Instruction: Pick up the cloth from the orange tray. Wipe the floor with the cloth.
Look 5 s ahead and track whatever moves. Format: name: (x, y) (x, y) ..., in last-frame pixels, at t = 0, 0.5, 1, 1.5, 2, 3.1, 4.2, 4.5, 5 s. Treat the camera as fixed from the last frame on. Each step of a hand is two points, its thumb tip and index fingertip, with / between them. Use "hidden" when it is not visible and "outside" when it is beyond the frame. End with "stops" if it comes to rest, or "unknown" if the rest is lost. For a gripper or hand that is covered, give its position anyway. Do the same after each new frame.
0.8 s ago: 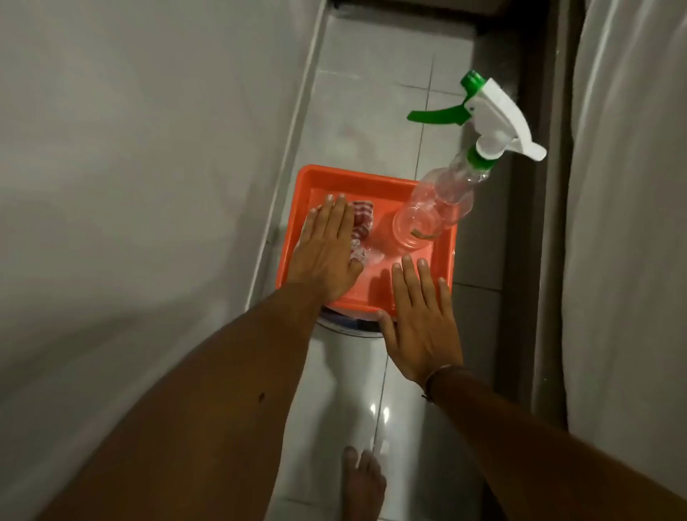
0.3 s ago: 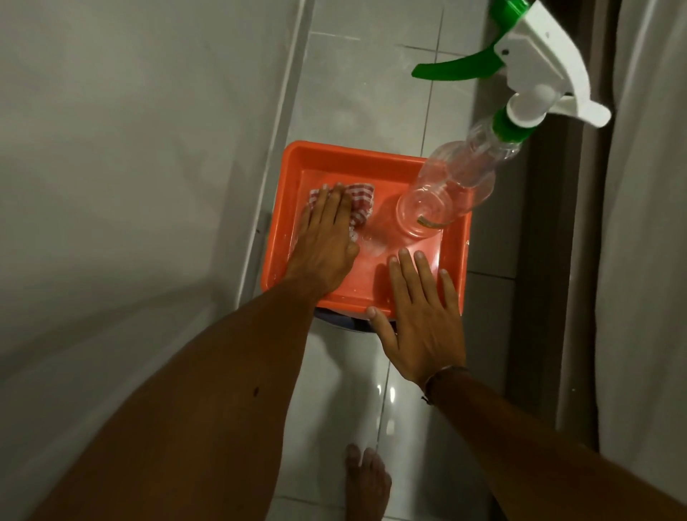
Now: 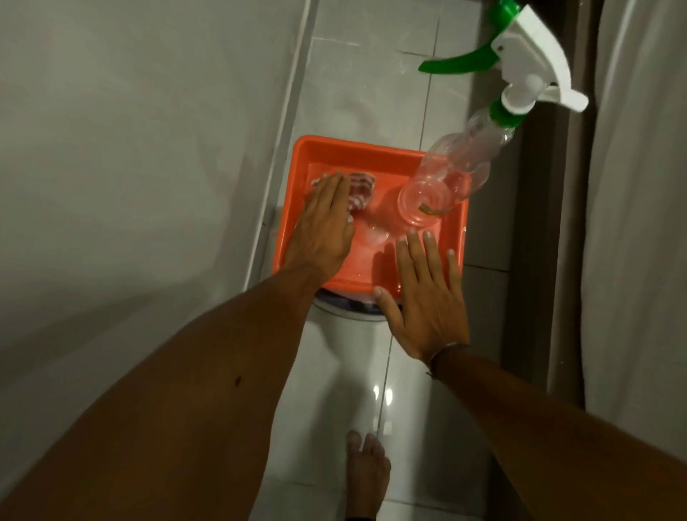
red and white checkered cloth: (348, 196) (261, 302) (259, 410) (269, 366) (269, 352) (259, 387) (261, 388) (261, 387) (251, 434)
left hand: (348, 218)/(339, 176) (263, 351)/(242, 296) (260, 434)/(255, 399) (281, 382)/(270, 356) (278, 366)/(269, 343) (266, 404)/(258, 378) (267, 406)/(254, 380) (267, 408)/(256, 382) (258, 452)/(248, 424)
right hand: (380, 282)/(409, 238) (319, 478)/(361, 407) (298, 500)/(330, 450) (315, 427)/(334, 396) stops

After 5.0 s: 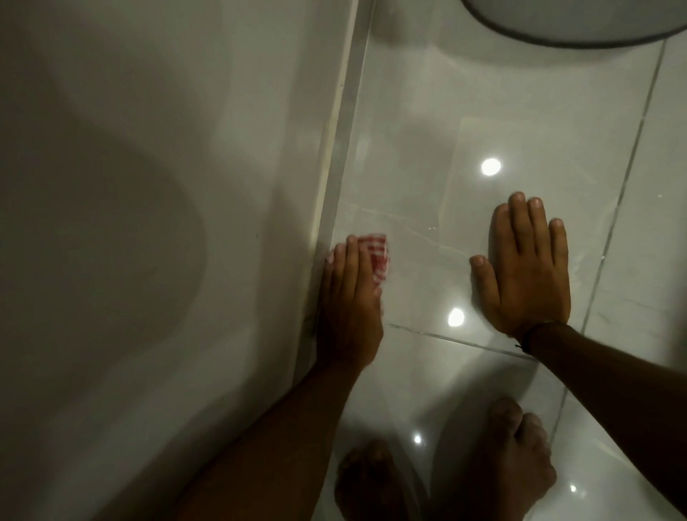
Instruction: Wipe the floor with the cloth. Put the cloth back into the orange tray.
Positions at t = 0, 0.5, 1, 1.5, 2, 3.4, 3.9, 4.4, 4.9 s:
red and white checkered cloth: (364, 263) (377, 199) (359, 306) (368, 244) (380, 183) (382, 186) outside hidden outside
left hand: (375, 292)/(358, 247) (382, 238)/(366, 199) (370, 336)/(355, 291) (374, 282)/(357, 244) (391, 202)/(371, 166) (382, 207)/(374, 174) outside unknown
right hand: (483, 254)/(517, 206) (481, 254)/(514, 206) (480, 255)/(513, 206) (482, 255)/(514, 206) (483, 255)/(517, 207) (491, 277)/(528, 228) outside unknown

